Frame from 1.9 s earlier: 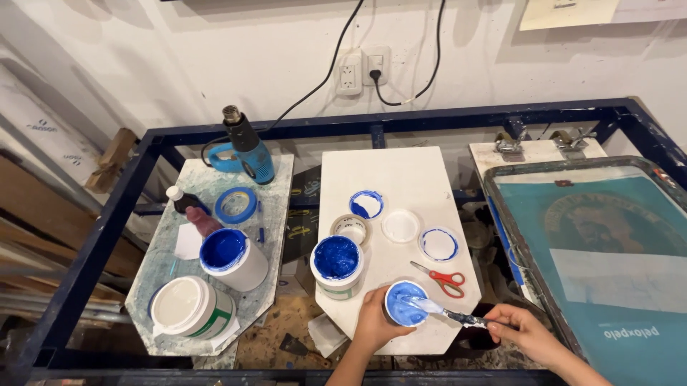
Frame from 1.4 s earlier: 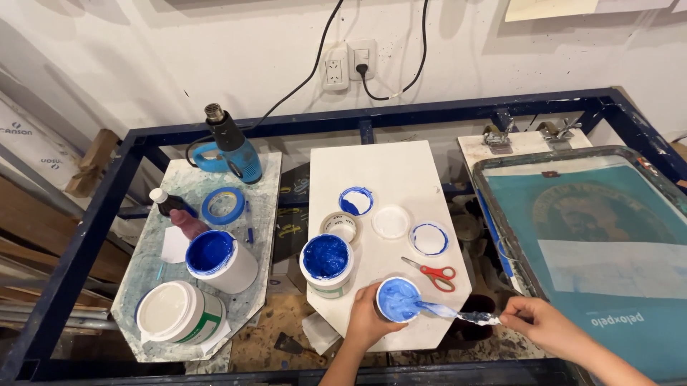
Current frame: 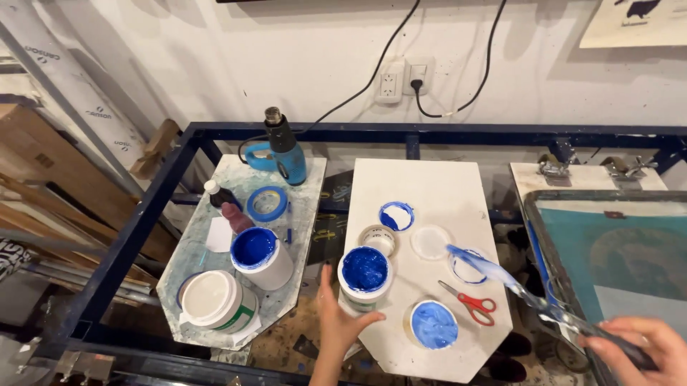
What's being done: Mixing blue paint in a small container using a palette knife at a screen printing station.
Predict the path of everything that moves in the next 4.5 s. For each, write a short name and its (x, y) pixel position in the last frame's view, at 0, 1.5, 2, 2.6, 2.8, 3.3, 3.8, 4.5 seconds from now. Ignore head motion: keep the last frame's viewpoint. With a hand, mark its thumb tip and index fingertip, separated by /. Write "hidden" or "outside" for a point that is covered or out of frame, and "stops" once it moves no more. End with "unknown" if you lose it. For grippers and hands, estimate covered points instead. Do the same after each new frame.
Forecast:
dark-handled palette knife: (550, 310) (456, 315) (455, 313) (459, 310) (459, 310) (460, 318) (478, 314) (483, 355)
green-labelled jar of dark blue ink: (365, 279) (390, 306) (395, 307) (399, 307) (397, 305) (395, 303) (383, 294) (369, 277)
left hand: (384, 314)/(323, 267) (399, 330)/(373, 279) (405, 327)/(380, 283) (406, 323)/(384, 283) (408, 325)/(379, 280) (406, 324)/(376, 279) (395, 318)/(359, 269) (434, 376)/(394, 322)
right hand: (588, 340)/(601, 323) (476, 332)/(467, 320) (468, 314)/(465, 314) (479, 289)/(477, 304) (484, 290)/(483, 305) (494, 306)/(491, 318) (531, 319)/(521, 316) (501, 376)/(496, 367)

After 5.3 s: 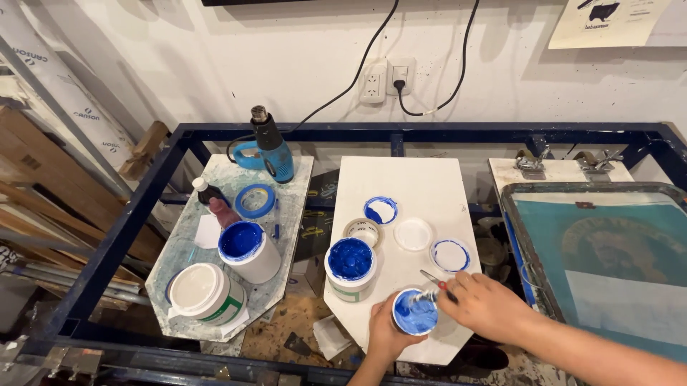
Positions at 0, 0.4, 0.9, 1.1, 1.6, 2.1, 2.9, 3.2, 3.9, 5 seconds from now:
dark-handled palette knife: (432, 295) (452, 320) (452, 318) (446, 313) (443, 317) (441, 307) (439, 316) (435, 326) (444, 322) (447, 313)
right hand: (462, 297)/(447, 292) (475, 314)/(481, 325) (486, 334)/(473, 328) (452, 317)/(459, 307) (478, 329)/(460, 318) (472, 315)/(453, 297) (472, 333)/(457, 327) (467, 332)/(454, 327) (475, 320)/(464, 330) (455, 317)/(457, 314)

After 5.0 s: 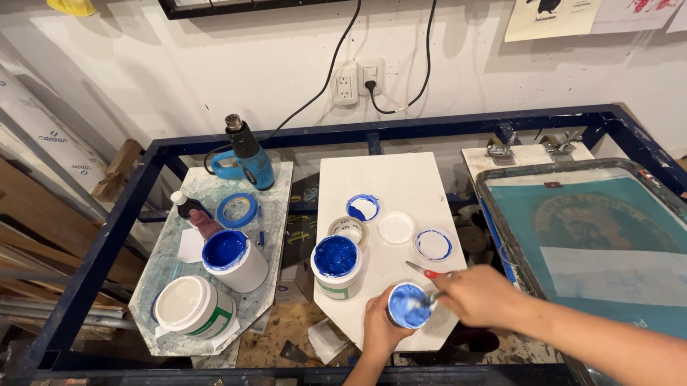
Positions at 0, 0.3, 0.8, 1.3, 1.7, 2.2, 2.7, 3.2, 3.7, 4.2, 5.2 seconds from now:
dark-handled palette knife: (433, 298) (435, 293) (435, 290) (435, 293) (430, 308) (431, 306) (430, 304) (430, 301) (431, 297) (430, 301) (434, 315)
right hand: (441, 301)/(442, 298) (445, 295)/(450, 287) (446, 292)/(447, 284) (446, 297)/(448, 283) (440, 307)/(437, 308) (441, 311)/(450, 308) (439, 306)/(442, 306) (440, 302)/(449, 303) (442, 296)/(449, 298) (439, 301)/(445, 303) (445, 319)/(444, 321)

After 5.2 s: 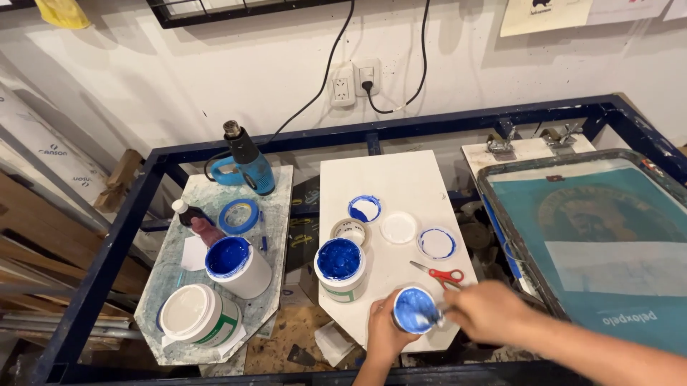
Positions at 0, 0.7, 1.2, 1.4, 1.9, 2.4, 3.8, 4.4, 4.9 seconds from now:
dark-handled palette knife: (439, 315) (442, 312) (440, 309) (437, 299) (439, 297) (436, 300) (442, 299) (446, 304) (441, 311)
right hand: (450, 318)/(449, 321) (473, 313)/(450, 313) (472, 313)/(457, 314) (457, 300)/(454, 296) (449, 301)/(442, 282) (455, 298)/(445, 302) (464, 301)/(459, 303) (474, 300)/(438, 303) (464, 305)/(461, 314)

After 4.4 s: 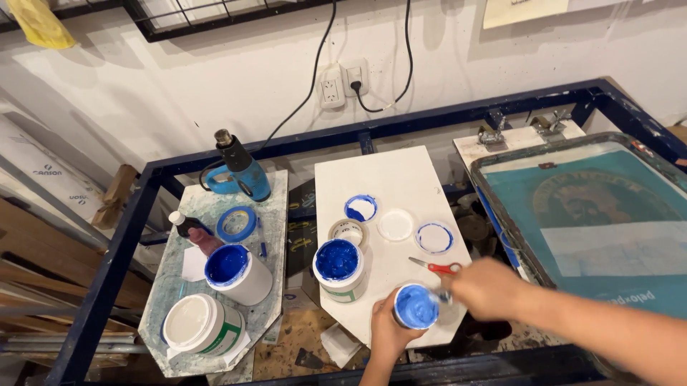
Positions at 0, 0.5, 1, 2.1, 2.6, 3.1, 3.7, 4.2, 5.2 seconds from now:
dark-handled palette knife: (444, 297) (440, 304) (461, 311) (445, 292) (455, 299) (432, 297) (451, 296) (446, 301) (434, 309)
right hand: (471, 291)/(436, 296) (461, 297)/(459, 306) (474, 305)/(483, 310) (475, 299)/(458, 292) (475, 305)/(478, 297) (455, 303)/(444, 300) (465, 289)/(478, 300) (481, 305)/(461, 306) (452, 306)/(450, 311)

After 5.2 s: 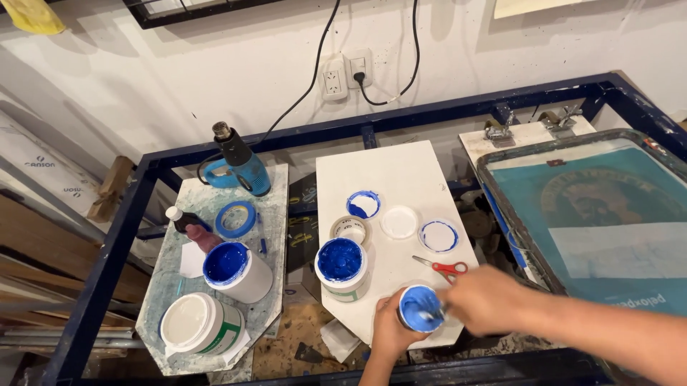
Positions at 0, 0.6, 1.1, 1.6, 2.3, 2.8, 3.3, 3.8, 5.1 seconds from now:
dark-handled palette knife: (439, 312) (438, 304) (439, 314) (467, 308) (457, 306) (470, 318) (468, 308) (441, 292) (451, 294)
right hand: (458, 309)/(455, 313) (469, 300)/(454, 304) (473, 318)/(458, 316) (494, 306)/(491, 313) (479, 307)/(480, 309) (483, 316)/(496, 321) (494, 314)/(496, 310) (476, 290)/(457, 282) (464, 300)/(466, 289)

